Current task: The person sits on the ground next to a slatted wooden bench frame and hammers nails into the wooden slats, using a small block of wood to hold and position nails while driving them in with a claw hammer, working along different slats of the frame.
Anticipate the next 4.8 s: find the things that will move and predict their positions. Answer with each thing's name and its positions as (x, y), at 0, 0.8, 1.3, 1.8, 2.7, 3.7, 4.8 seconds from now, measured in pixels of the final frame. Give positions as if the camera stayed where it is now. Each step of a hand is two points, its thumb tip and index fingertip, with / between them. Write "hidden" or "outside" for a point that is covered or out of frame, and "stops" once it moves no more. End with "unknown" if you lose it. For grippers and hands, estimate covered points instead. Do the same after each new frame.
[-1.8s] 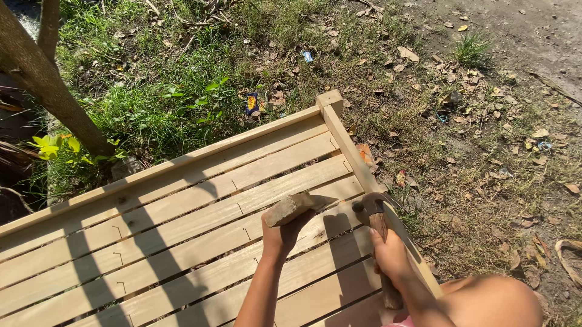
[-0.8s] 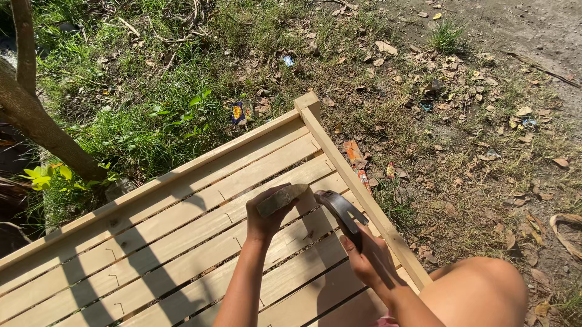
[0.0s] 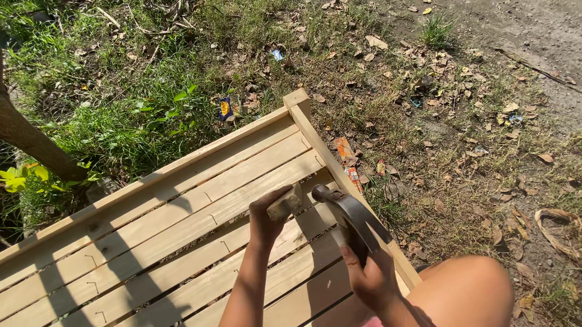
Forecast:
claw hammer: (356, 238) (361, 228) (342, 176) (338, 164) (337, 185) (340, 217) (354, 231)
small wooden block: (286, 203) (263, 172) (264, 170) (262, 170) (274, 179) (219, 204) (224, 194)
left hand: (292, 204)/(289, 186) (279, 178)/(272, 171) (282, 179)/(275, 172) (283, 177)/(277, 169) (293, 183)/(286, 174) (262, 196)/(245, 169) (298, 177)/(271, 156)
right hand: (347, 246)/(352, 231) (356, 232)/(356, 243) (335, 186)/(345, 186) (329, 174)/(338, 174) (326, 183)/(337, 197) (335, 225)/(344, 221) (344, 241)/(352, 221)

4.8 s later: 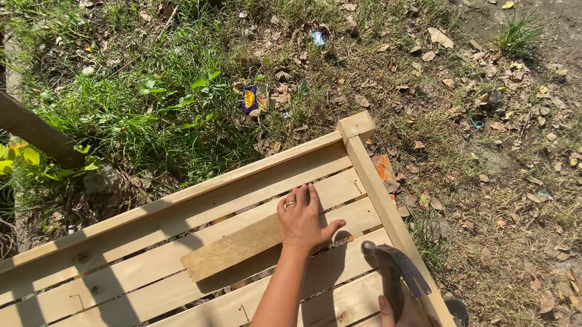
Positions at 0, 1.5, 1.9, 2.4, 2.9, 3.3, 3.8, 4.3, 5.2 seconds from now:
claw hammer: (394, 286) (351, 255) (295, 249) (310, 231) (391, 225) (389, 227) (404, 219) (398, 218) (393, 224)
small wooden block: (250, 243) (245, 238) (245, 238) (245, 238) (245, 238) (247, 236) (264, 125) (291, 154) (280, 188)
left hand: (340, 221)/(309, 186) (288, 254)/(274, 235) (281, 275)/(272, 255) (292, 274)/(284, 251) (301, 257)/(294, 232) (275, 236)/(259, 201) (288, 141)/(272, 124) (308, 172)/(305, 152) (297, 205)/(297, 176)
right hand: (381, 298)/(391, 271) (341, 260)/(355, 250) (307, 261)/(311, 245) (316, 247)/(309, 227) (369, 231)/(377, 230) (367, 237)/(375, 232) (379, 225)/(388, 224) (376, 224)/(385, 221) (371, 231)/(382, 230)

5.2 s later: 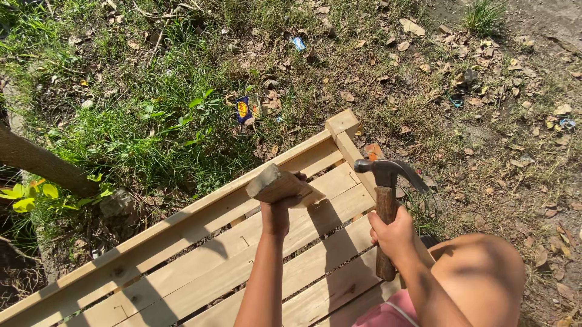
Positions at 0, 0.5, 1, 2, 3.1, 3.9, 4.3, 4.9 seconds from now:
claw hammer: (387, 205) (381, 208) (376, 213) (408, 208) (379, 191) (374, 180) (381, 199) (388, 175)
small wooden block: (284, 188) (289, 205) (279, 176) (290, 196) (300, 190) (296, 185) (295, 161) (268, 231)
left hand: (300, 200)/(296, 175) (302, 215)/(295, 188) (294, 185)/(286, 161) (305, 201)/(300, 180) (310, 196)/(313, 176) (309, 191)/(308, 174) (295, 180)/(287, 159) (338, 225)/(317, 201)
right hand: (369, 215)/(378, 212) (364, 217)/(374, 214) (364, 221)/(373, 212) (391, 213)/(396, 213) (365, 199)/(377, 181) (364, 193)/(378, 190) (370, 205)/(374, 202) (380, 186)/(394, 178)

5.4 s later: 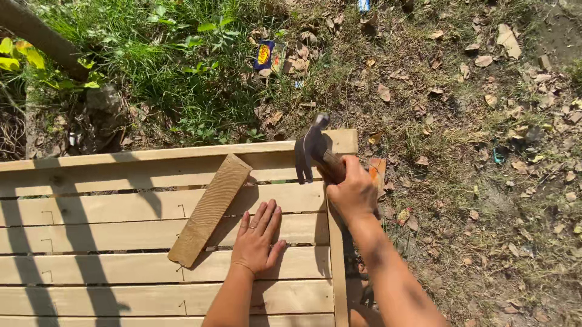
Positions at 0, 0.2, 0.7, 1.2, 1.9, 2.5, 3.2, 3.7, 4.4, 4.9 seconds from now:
claw hammer: (327, 162) (328, 161) (349, 164) (337, 156) (303, 146) (282, 223) outside outside outside outside
small wooden block: (210, 210) (210, 210) (210, 210) (206, 238) outside outside outside outside outside outside
left hand: (282, 242)/(276, 208) (287, 242)/(281, 209) (268, 220)/(246, 194) (230, 240)/(195, 236) outside outside outside outside outside outside
right hand: (338, 179)/(343, 161) (335, 184)/(342, 160) (341, 174)/(351, 157) (325, 167)/(340, 147) (303, 167)/(316, 161) (289, 255)/(285, 242) outside outside outside outside

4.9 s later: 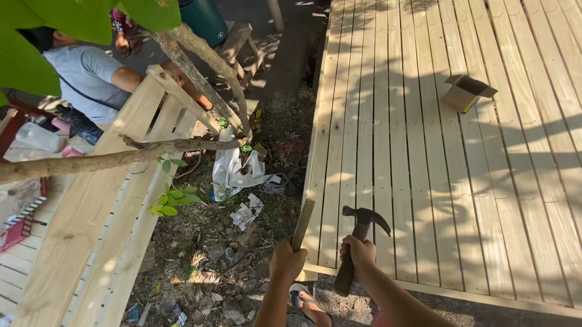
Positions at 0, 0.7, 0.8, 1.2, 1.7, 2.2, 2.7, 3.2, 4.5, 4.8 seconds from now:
claw hammer: (356, 242) (344, 220) (343, 214) (346, 181) (349, 166) (364, 165) (407, 146) (406, 121) hidden (396, 61)
small wooden block: (299, 232) (289, 187) (291, 180) (319, 148) (325, 137) (361, 140) (393, 112) (401, 98) (389, 51) (367, 32)
left hand: (303, 252)/(298, 244) (293, 196)/(287, 198) (293, 189)/(287, 189) (316, 155)/(312, 157) (328, 147)/(317, 152) (362, 148)/(351, 149) (394, 117)/(383, 119) (400, 102)/(391, 105) (384, 54)/(382, 62) (363, 35)/(362, 41)
right hand: (345, 242)/(347, 246) (337, 213)/(338, 216) (337, 207)/(338, 210) (340, 172)/(341, 175) (345, 155)/(348, 160) (353, 153)/(354, 156) (389, 138)/(393, 143) (391, 113)/(395, 118) (389, 68)/(390, 72) (380, 61)/(382, 66)

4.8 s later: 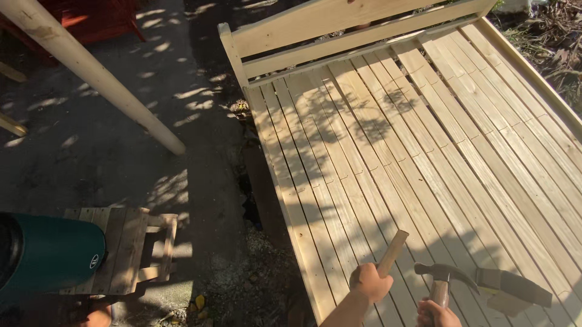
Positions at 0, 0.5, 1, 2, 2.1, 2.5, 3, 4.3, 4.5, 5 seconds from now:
claw hammer: (439, 292) (342, 212) (322, 177) (289, 135) (293, 127) (293, 108) (293, 114) (310, 116) (308, 114) (313, 94)
small wooden block: (387, 262) (295, 212) (238, 187) (227, 144) (221, 135) (215, 118) (232, 126) (264, 110) (272, 107) (310, 108)
left hand: (388, 275)/(384, 275) (304, 214)/(298, 221) (245, 173)/(244, 187) (231, 132)/(226, 143) (225, 126)/(224, 136) (220, 110)/(218, 120) (239, 113)/(238, 127) (271, 105)/(261, 114) (278, 103)/(276, 117) (313, 100)/(307, 107)
right hand: (414, 291)/(414, 290) (330, 217)/(333, 216) (309, 183)/(313, 181) (278, 137)/(284, 137) (284, 128)/(288, 129) (285, 107)/(290, 114) (288, 113)/(291, 117) (306, 119)/(311, 120) (303, 115)/(308, 119) (310, 99)/(316, 97)

